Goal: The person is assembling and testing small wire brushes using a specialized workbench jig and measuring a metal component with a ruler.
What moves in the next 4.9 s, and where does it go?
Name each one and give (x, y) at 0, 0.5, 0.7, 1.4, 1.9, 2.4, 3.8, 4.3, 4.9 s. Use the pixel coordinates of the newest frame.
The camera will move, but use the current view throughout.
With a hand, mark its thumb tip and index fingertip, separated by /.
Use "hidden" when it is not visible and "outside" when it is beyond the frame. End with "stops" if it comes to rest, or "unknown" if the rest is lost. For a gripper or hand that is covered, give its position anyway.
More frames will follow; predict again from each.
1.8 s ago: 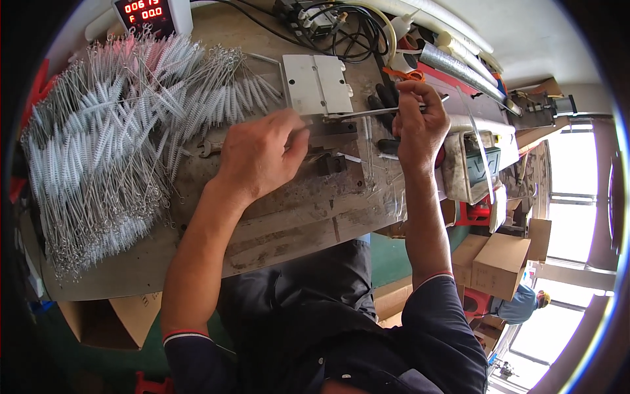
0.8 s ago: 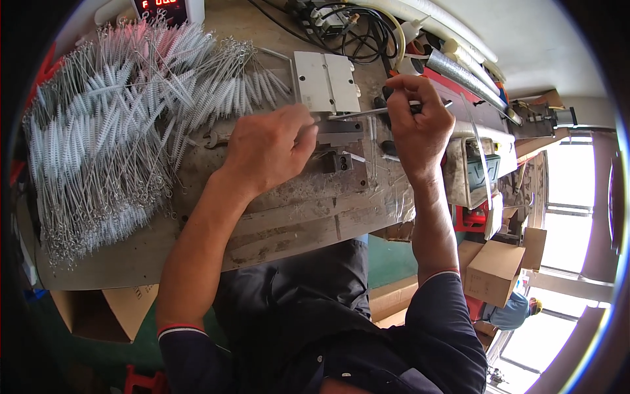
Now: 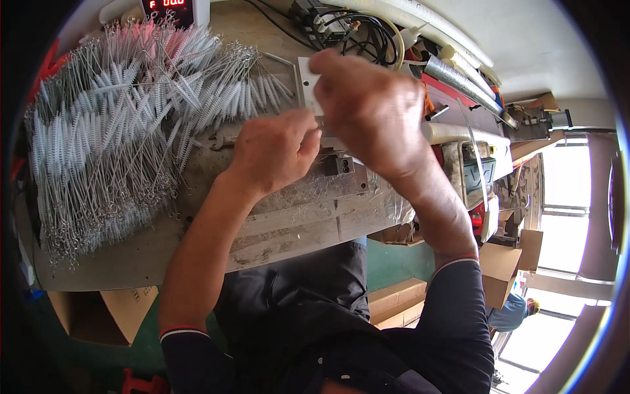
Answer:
silver open-end wrench: (380, 115) (382, 114) (382, 118) (374, 117) (383, 114) (392, 110) (347, 116) (334, 112) (382, 120)
right hand: (332, 83)/(326, 74) (408, 97)/(403, 88) (408, 105)/(404, 95) (398, 98)/(394, 88) (316, 92)/(313, 80) (417, 91)/(413, 80) (358, 91)/(358, 83) (346, 76)/(338, 68) (411, 108)/(406, 99)

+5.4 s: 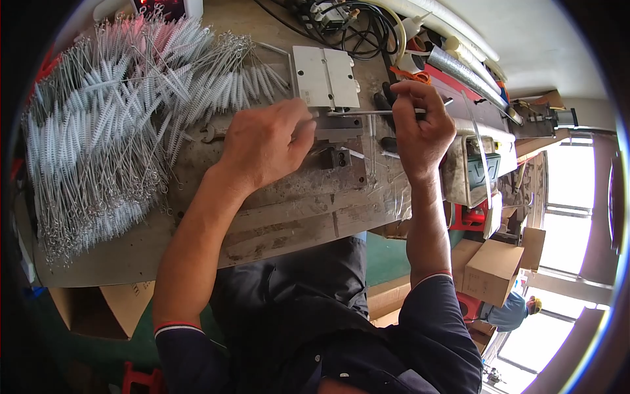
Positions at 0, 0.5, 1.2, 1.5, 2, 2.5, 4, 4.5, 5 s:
silver open-end wrench: (375, 112) (349, 108) (349, 99) (386, 109) (382, 111) (373, 110) (380, 112) (382, 110) (371, 110)
right hand: (402, 97)/(399, 86) (365, 79)/(364, 70) (395, 61)/(389, 48) (413, 94)/(410, 84) (411, 96)/(407, 87) (392, 90)/(390, 81) (409, 98)/(403, 91) (412, 95)/(408, 85) (395, 90)/(390, 80)

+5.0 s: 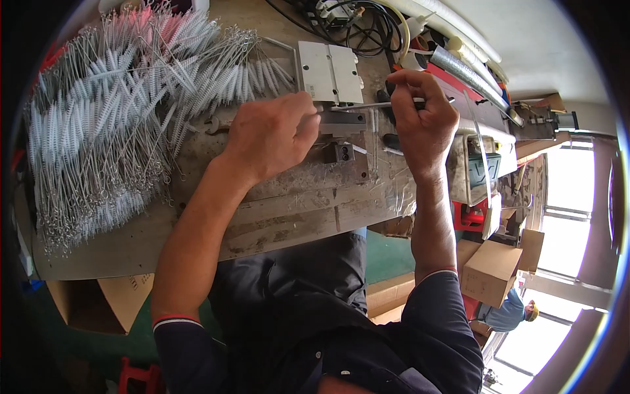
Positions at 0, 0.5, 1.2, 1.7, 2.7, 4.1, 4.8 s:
silver open-end wrench: (375, 105) (385, 102) (398, 98) (386, 115) (381, 111) hidden (399, 110)
right hand: (399, 87)/(394, 77) (339, 86)/(336, 77) (429, 82)/(426, 71) (421, 97)/(415, 94) (410, 93)/(407, 84) (329, 88)/(330, 76) (436, 97)/(431, 91)

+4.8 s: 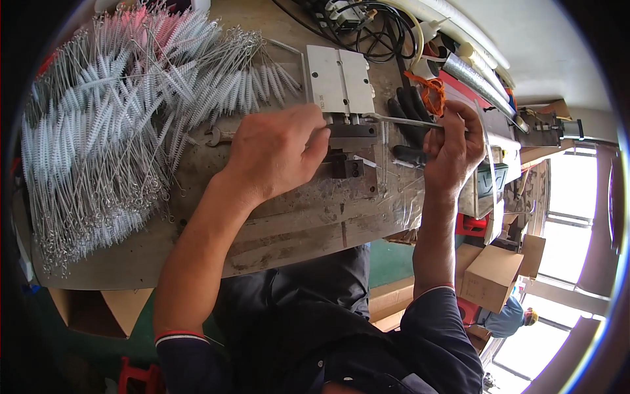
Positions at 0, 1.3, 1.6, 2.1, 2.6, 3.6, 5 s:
silver open-end wrench: (411, 122) (392, 122) (393, 121) (395, 119) (397, 117) hidden (389, 120)
right hand: (450, 110)/(445, 103) (422, 107)/(420, 97) (419, 103)/(418, 90) (341, 95)/(341, 81) (425, 103)/(421, 90) (347, 95)/(355, 86) (419, 103)/(416, 91)

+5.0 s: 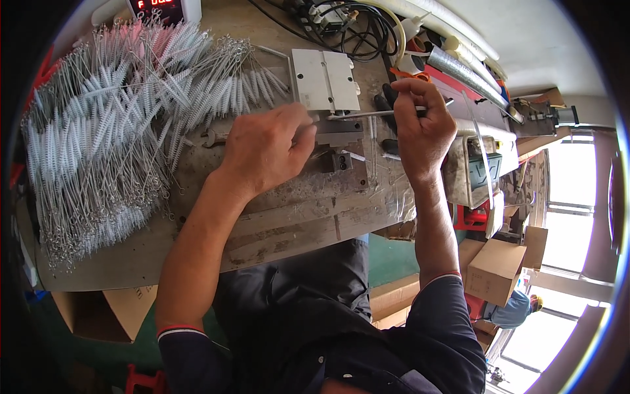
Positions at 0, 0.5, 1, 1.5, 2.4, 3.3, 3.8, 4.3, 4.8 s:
silver open-end wrench: (374, 114) (377, 112) (381, 110) (377, 115) (373, 102) (408, 131) (412, 151) (400, 149) (403, 162)
left hand: (310, 130)/(304, 126) (309, 131)/(304, 125) (311, 129)/(304, 125) (309, 129)/(304, 125) (311, 130)/(305, 125) (311, 130)/(305, 124) (295, 113)/(293, 105) (407, 137)/(408, 128) (393, 87)/(395, 87)
right hand: (402, 96)/(399, 85) (328, 98)/(330, 81) (412, 91)/(408, 79) (405, 98)/(401, 87) (359, 88)/(361, 80) (455, 122)/(454, 114) (416, 170)/(423, 164) (404, 166)/(414, 160) (412, 168)/(420, 167)

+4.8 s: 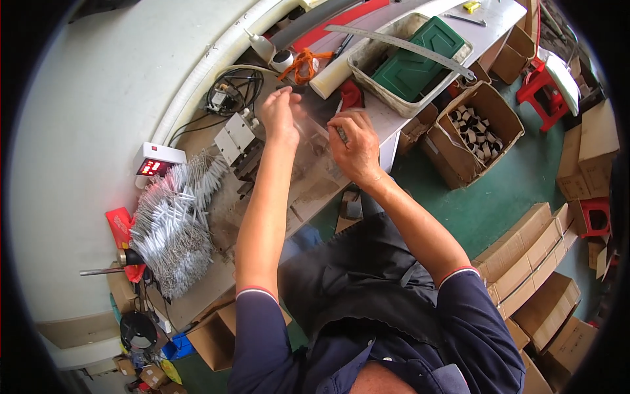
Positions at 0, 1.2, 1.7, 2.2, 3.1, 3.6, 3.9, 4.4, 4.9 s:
silver open-end wrench: (333, 129) (323, 127) (324, 128) (317, 130) (313, 134) stops
left hand: (284, 91)/(288, 88) (223, 182)/(214, 185) (195, 190)/(193, 193) (193, 212)/(198, 212) (217, 167)/(219, 167) (224, 166)/(224, 165) (227, 164)/(227, 162) (228, 164)/(228, 162) (226, 158)/(227, 157)
right hand: (333, 129)/(334, 124) (338, 127)/(338, 124) (337, 128)/(337, 125) (323, 143)/(319, 139) (285, 195)/(293, 193) (280, 189)/(290, 187) stops

